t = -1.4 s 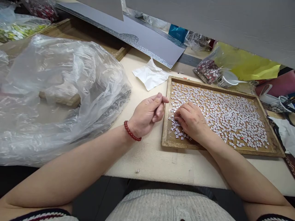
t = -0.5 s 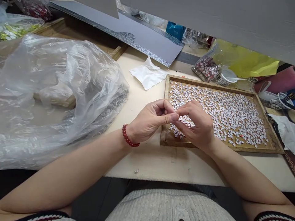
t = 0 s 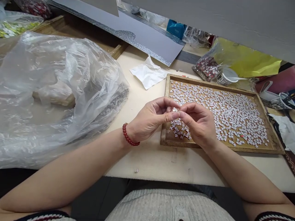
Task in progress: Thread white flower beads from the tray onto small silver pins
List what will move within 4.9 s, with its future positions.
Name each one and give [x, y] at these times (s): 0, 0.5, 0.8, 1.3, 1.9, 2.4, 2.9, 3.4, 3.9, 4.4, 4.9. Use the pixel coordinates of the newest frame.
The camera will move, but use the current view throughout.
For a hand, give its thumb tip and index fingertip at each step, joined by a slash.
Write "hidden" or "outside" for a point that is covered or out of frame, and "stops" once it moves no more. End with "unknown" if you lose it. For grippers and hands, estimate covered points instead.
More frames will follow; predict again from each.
white flower bead: [178, 112] [175, 116] [176, 113] [173, 116] hidden hidden hidden hidden hidden hidden hidden
left hand: [181, 112]/[179, 107] [165, 98]/[168, 96] [179, 110]/[175, 111] [164, 99]/[167, 94] [162, 97]/[166, 95] [160, 91]/[162, 99] [160, 93]/[162, 100] [161, 93]/[162, 100] [177, 106]/[175, 113] [182, 116]/[180, 120] [183, 117]/[180, 120]
right hand: [180, 113]/[180, 113] [178, 116]/[177, 119] [177, 115]/[178, 117] [176, 116]/[175, 117] [173, 117]/[173, 119] [174, 118]/[175, 118] [178, 122]/[180, 124] [176, 122]/[177, 124] [184, 116]/[182, 117] stops

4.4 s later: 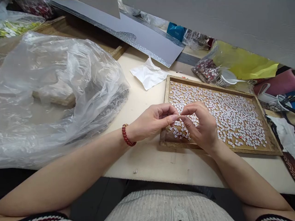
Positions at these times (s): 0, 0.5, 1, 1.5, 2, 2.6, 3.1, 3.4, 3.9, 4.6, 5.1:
left hand: [181, 117]/[179, 121] [182, 118]/[180, 121] [173, 103]/[171, 104] [174, 100]/[167, 111] [172, 99]/[167, 111] [187, 124]/[174, 127] [186, 125]/[175, 129] [182, 116]/[175, 123] stops
right hand: [182, 117]/[183, 118] [181, 117]/[182, 118] [177, 118]/[177, 121] [173, 121]/[174, 124] [173, 122]/[176, 122] [179, 122]/[178, 120] [178, 124]/[178, 124] [179, 120]/[180, 121] stops

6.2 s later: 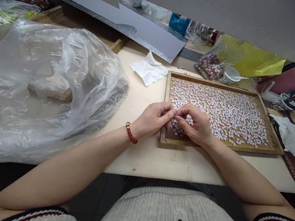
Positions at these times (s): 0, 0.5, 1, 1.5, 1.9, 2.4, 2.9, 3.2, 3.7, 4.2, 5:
white flower bead: [176, 115] [176, 115] [176, 116] [176, 116] [176, 116] [175, 117] [175, 117] [175, 117] [175, 117] [172, 123] [171, 124]
left hand: [180, 112]/[173, 120] [180, 112]/[173, 120] [179, 112]/[173, 120] [179, 112]/[173, 120] [180, 113]/[174, 120] [178, 113]/[175, 121] [178, 114]/[175, 121] [178, 114]/[175, 121] [178, 113]/[174, 120] [174, 102]/[171, 113] [155, 103]/[157, 93]
right hand: [177, 117]/[177, 119] [177, 118]/[177, 119] [176, 118]/[177, 119] [176, 118]/[177, 119] [177, 117]/[177, 119] [176, 118]/[177, 120] [176, 119]/[176, 120] [176, 119]/[177, 120] [176, 121]/[176, 122] [174, 123]/[174, 125] [174, 124]/[173, 126]

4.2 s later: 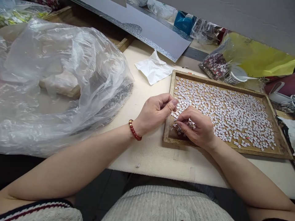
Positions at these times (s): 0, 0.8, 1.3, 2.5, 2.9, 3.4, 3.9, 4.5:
left hand: [179, 101]/[176, 112] [159, 102]/[162, 92] [159, 93]/[160, 89] [162, 101]/[163, 93] [164, 104]/[166, 95] [163, 105]/[165, 97] stops
right hand: [178, 122]/[178, 124] [178, 123]/[177, 125] [178, 123]/[177, 126] [176, 125]/[176, 127] [174, 126]/[174, 128] stops

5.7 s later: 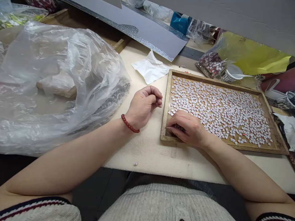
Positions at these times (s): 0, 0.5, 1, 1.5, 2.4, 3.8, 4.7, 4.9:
left hand: [159, 103]/[159, 97] [158, 102]/[159, 95] [154, 93]/[155, 89] [157, 101]/[158, 93] [157, 97]/[158, 95] [159, 99]/[159, 96] [162, 101]/[162, 99] [162, 102]/[163, 100]

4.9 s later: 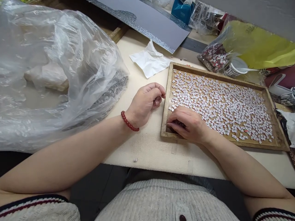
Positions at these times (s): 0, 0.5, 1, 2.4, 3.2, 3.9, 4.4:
right hand: [170, 122]/[169, 125] [170, 123]/[169, 125] [169, 123]/[169, 125] [170, 123]/[169, 125] [170, 123]/[169, 125] [173, 119]/[173, 121] [180, 107]/[182, 109]

